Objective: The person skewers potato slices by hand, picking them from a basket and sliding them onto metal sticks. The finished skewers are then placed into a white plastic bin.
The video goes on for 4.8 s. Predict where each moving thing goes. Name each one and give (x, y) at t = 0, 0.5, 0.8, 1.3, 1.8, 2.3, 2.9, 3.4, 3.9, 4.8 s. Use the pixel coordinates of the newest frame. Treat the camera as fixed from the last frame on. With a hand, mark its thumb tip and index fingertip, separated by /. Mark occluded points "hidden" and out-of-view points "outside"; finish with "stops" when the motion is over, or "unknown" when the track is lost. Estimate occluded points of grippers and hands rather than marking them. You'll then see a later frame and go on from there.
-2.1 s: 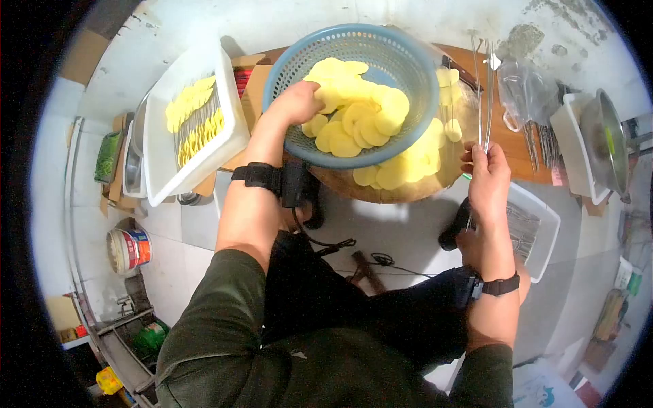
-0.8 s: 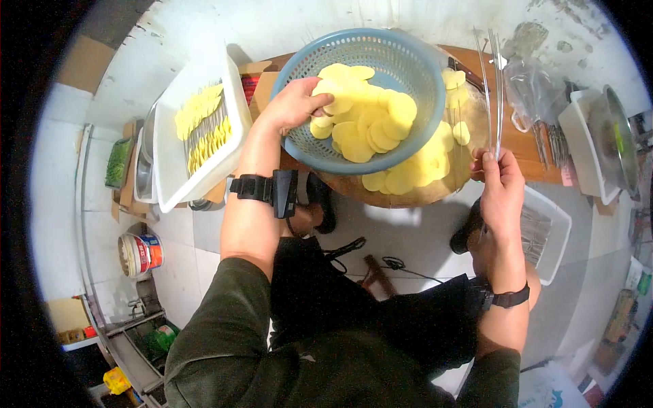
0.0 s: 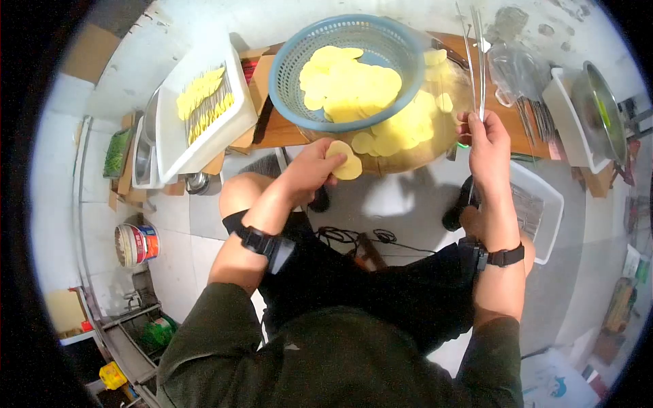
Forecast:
bunch of metal skewers: (480, 87) (482, 90) (491, 89) (482, 85) (485, 87) (476, 88) (417, 105) (405, 102) stops
round potato slice: (345, 161) (345, 141) stops
stack of potato slices: hidden hidden hidden hidden (315, 89) (308, 66) (333, 47) (346, 48) (330, 40) (330, 40)
left hand: (346, 152)/(347, 150) (354, 147)/(343, 130) (330, 129)/(322, 127) (319, 90)/(312, 91) (327, 108)/(311, 96) (311, 62)/(312, 65) (335, 47)/(340, 48) (350, 50)/(352, 47) (332, 38)/(337, 37) (333, 39)/(338, 38)
right hand: (472, 112)/(464, 114) (476, 114)/(467, 116) (483, 117)/(473, 118) (477, 113)/(468, 113) (479, 116)/(471, 118) (471, 117)/(465, 121) (410, 131)/(409, 131) (400, 128)/(400, 129) (407, 127)/(405, 125) (403, 132)/(402, 131)

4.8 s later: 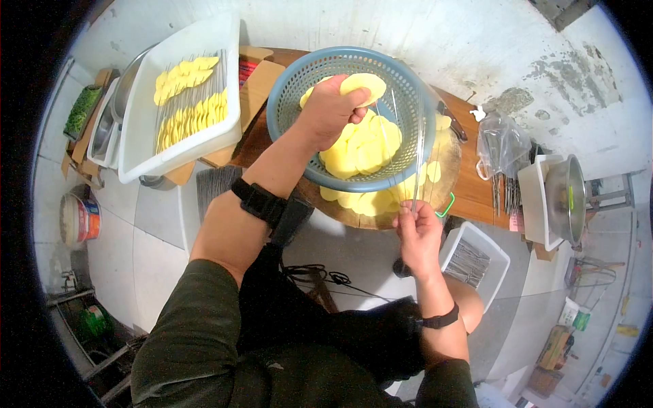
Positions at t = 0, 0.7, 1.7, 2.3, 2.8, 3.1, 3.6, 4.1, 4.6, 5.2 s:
bunch of metal skewers: (416, 180) (410, 184) (467, 172) (463, 174) (414, 180) (418, 177) (407, 177) (407, 180) stops
stack of potato slices: (364, 89) (374, 99) (451, 135) (445, 140) (378, 160) (385, 155) (373, 159) (375, 158) stops
stack of potato slices: hidden hidden hidden (342, 83) (348, 100) (349, 84) (349, 86) (351, 87) (351, 87) (361, 96)
left hand: (370, 90)/(372, 88) (375, 94)/(377, 91) (333, 91)/(326, 75) (346, 93)/(338, 79) (358, 97)/(361, 94) (355, 83)/(360, 82) (354, 84)/(357, 83) (359, 86)/(362, 85) (359, 88)/(361, 86) (367, 92)/(366, 90)
right hand: (402, 207)/(400, 205) (397, 204)/(393, 205) (453, 187)/(446, 190) (446, 194)/(441, 192) (405, 205)/(400, 207) (404, 204)/(400, 205) (397, 205)/(394, 207) (395, 207)/(392, 207) (392, 208)/(388, 208) (391, 204)/(386, 207)

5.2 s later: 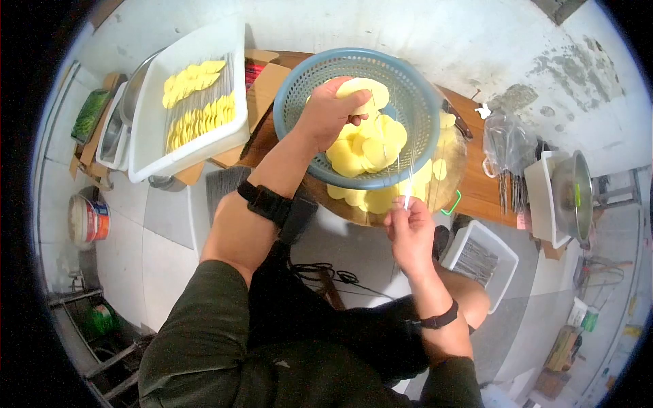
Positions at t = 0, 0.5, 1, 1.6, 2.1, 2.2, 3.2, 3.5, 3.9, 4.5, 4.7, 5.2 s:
bunch of metal skewers: (408, 177) (402, 180) (399, 173) (401, 169) (400, 168) (400, 167) stops
stack of potato slices: (380, 151) (378, 151) (386, 141) (381, 138) stops
stack of potato slices: (364, 95) (368, 101) (377, 110) (373, 105) stops
left hand: (369, 91)/(368, 89) (373, 96)/(373, 96) (379, 104)/(379, 103) (382, 109)/(383, 100) (383, 112)/(384, 101) (383, 111)/(384, 101) (379, 111)/(383, 101) (379, 110)/(383, 102) (379, 112)/(384, 101) (380, 113)/(386, 104) stops
right hand: (396, 200)/(391, 203) (390, 202)/(387, 203) (395, 193)/(391, 197) (398, 185)/(394, 187) (395, 182)/(391, 184) (395, 182)/(391, 184) stops

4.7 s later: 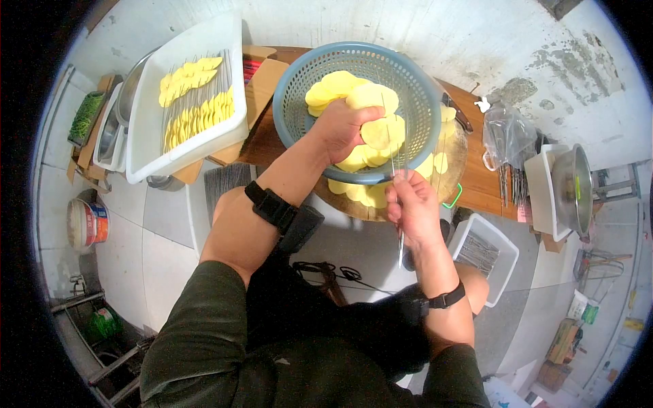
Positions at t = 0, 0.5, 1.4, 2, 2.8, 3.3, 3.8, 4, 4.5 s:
bunch of metal skewers: (399, 158) (398, 159) (408, 147) (410, 156) (407, 170) (410, 167) (403, 163) stops
stack of potato slices: (383, 132) (383, 133) (394, 134) (372, 98) (369, 88) (379, 95) stops
stack of potato slices: (372, 100) (373, 101) (374, 108) (360, 70) (354, 60) (366, 67) (359, 65) stops
left hand: (384, 114)/(388, 101) (383, 111)/(388, 102) (388, 136)/(386, 130) (364, 85)/(369, 78) (363, 75)/(366, 64) (371, 83)/(373, 72) (367, 78)/(373, 69) (364, 76)/(371, 66) (367, 80)/(373, 71)
right hand: (397, 172)/(392, 176) (395, 172)/(392, 175) (399, 172)/(394, 175) (405, 191)/(404, 190) (403, 206)/(401, 207) (402, 202)/(401, 200) (397, 198)/(399, 192) stops

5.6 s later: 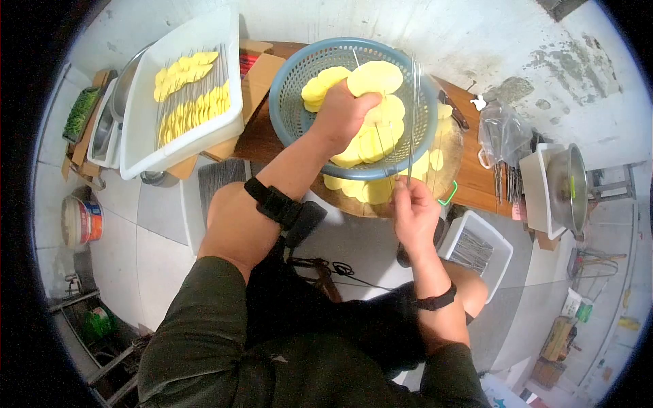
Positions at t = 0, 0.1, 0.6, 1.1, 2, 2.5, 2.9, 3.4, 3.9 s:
bunch of metal skewers: (411, 151) (408, 149) (397, 148) (401, 146) (400, 144) (465, 144) (483, 146) (513, 161) (508, 161)
stack of potato slices: (385, 109) (379, 111) (366, 109) (373, 119) (376, 117) (451, 122) (444, 127) stops
stack of potato slices: (375, 79) (373, 81) (364, 79) (371, 90) (373, 89) (450, 106) (444, 112) stops
left hand: (380, 90)/(386, 83) (372, 82)/(377, 77) (352, 64)/(360, 69) (367, 84)/(369, 81) (367, 73)/(375, 79) (317, 51)/(325, 56) (321, 80)/(315, 83) (323, 90)/(334, 70) (341, 79)/(348, 69)
right hand: (398, 182)/(394, 184) (397, 183)/(395, 183) (388, 184)/(389, 180) (389, 181)/(388, 179) (397, 182)/(397, 174) (455, 159)/(451, 162) (472, 163)/(463, 163) (500, 185)/(491, 178) (496, 184)/(487, 177)

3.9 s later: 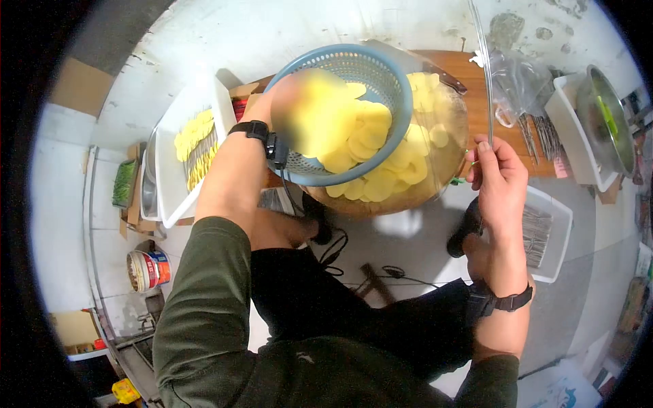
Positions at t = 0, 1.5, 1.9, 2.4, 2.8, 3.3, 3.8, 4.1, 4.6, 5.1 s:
bunch of metal skewers: (490, 107) (478, 110) (475, 109) (469, 108) (479, 114) (480, 120) (488, 117) (484, 114) (477, 112) (477, 113)
small potato slice: hidden hidden (301, 87) (296, 96) (323, 161) (351, 188) (337, 192) stops
left hand: (309, 94)/(314, 82) (320, 108)/(324, 97) (302, 88)/(307, 79) (300, 77)/(300, 73) (329, 149)/(325, 145) (348, 195)/(349, 186) (352, 138)/(347, 105) (349, 127)/(342, 113) (333, 101)/(325, 105) (321, 95)/(318, 99)
right hand: (483, 141)/(474, 137) (470, 145)/(463, 142) (470, 146)/(462, 142) (464, 145)/(457, 142) (472, 145)/(463, 145) (472, 153)/(462, 150) (480, 152)/(471, 145) (476, 146)/(468, 141) (470, 146)/(461, 145) (470, 145)/(461, 144)

